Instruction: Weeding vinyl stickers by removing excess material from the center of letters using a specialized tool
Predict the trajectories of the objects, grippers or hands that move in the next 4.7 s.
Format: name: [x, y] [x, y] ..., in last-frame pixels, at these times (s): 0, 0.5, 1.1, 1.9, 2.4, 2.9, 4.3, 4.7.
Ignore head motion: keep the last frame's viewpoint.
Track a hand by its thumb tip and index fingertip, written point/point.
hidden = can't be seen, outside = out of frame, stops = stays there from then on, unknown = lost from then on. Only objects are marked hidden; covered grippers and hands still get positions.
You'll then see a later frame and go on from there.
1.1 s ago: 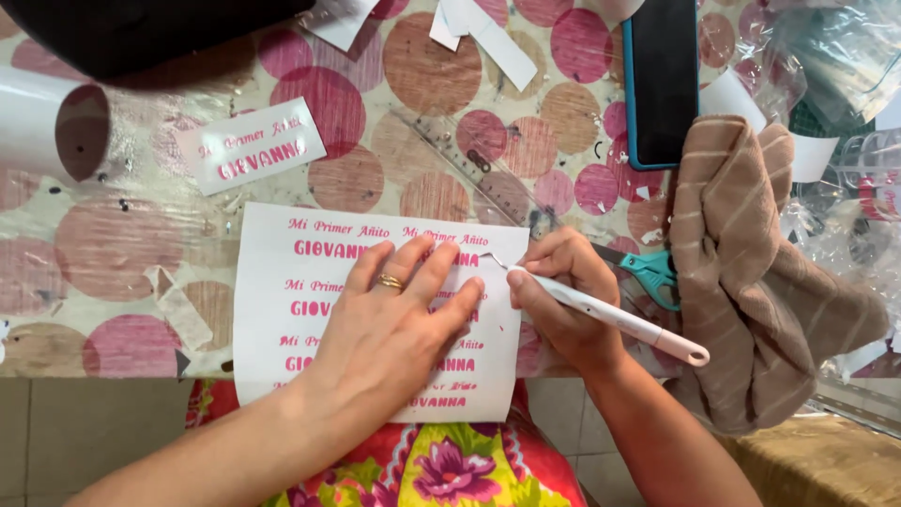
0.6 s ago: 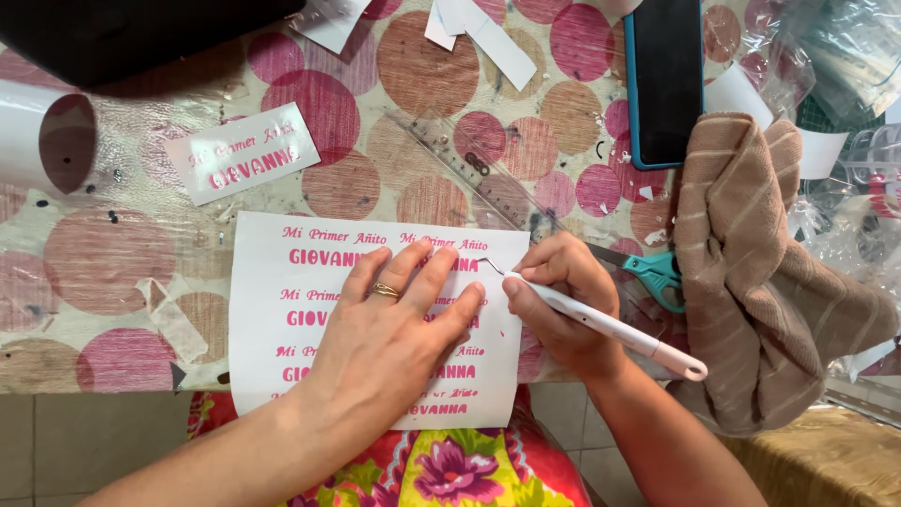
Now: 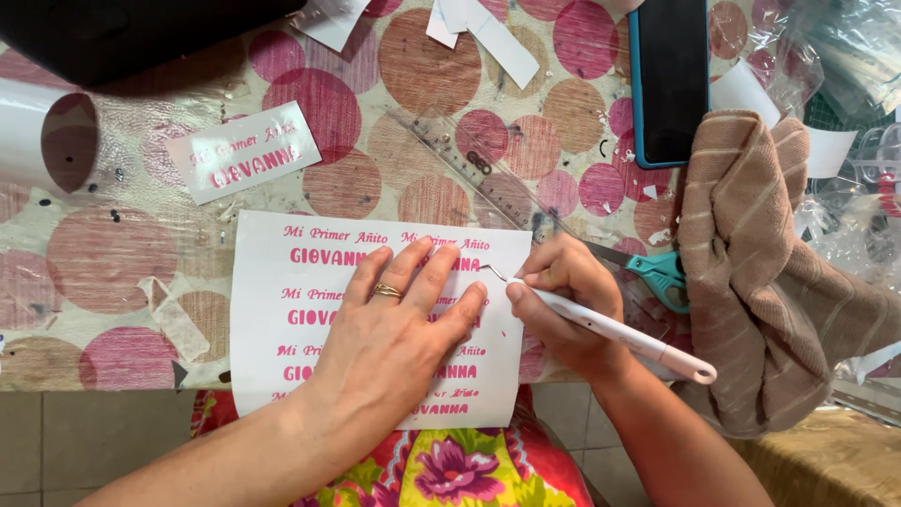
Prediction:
white weeding tool with metal hook: [604, 325] [602, 327] [618, 316] [626, 321] [640, 325] [648, 331] [651, 344] [649, 344]
left hand: [448, 327]/[479, 294] [450, 326]/[474, 292] [467, 273]/[470, 268] [1, 418]/[20, 418] [77, 436]/[62, 442] [68, 418]/[88, 438] [88, 434]/[104, 453] [103, 443]/[112, 434]
right hand: [512, 287]/[548, 294] [510, 288]/[547, 293] [521, 279]/[552, 286] [535, 281]/[563, 289] [557, 274]/[584, 284] [566, 270]/[590, 286] [567, 286]/[592, 301] [566, 285]/[591, 300]

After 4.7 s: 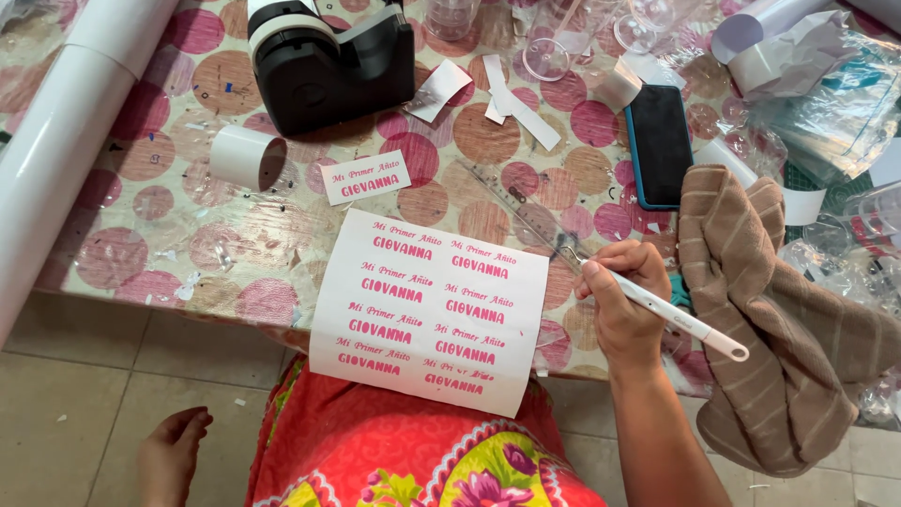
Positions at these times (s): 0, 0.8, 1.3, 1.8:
left hand: [202, 415]/[207, 413] [200, 427]/[206, 418] [211, 431]/[207, 404] [448, 365]/[450, 357]

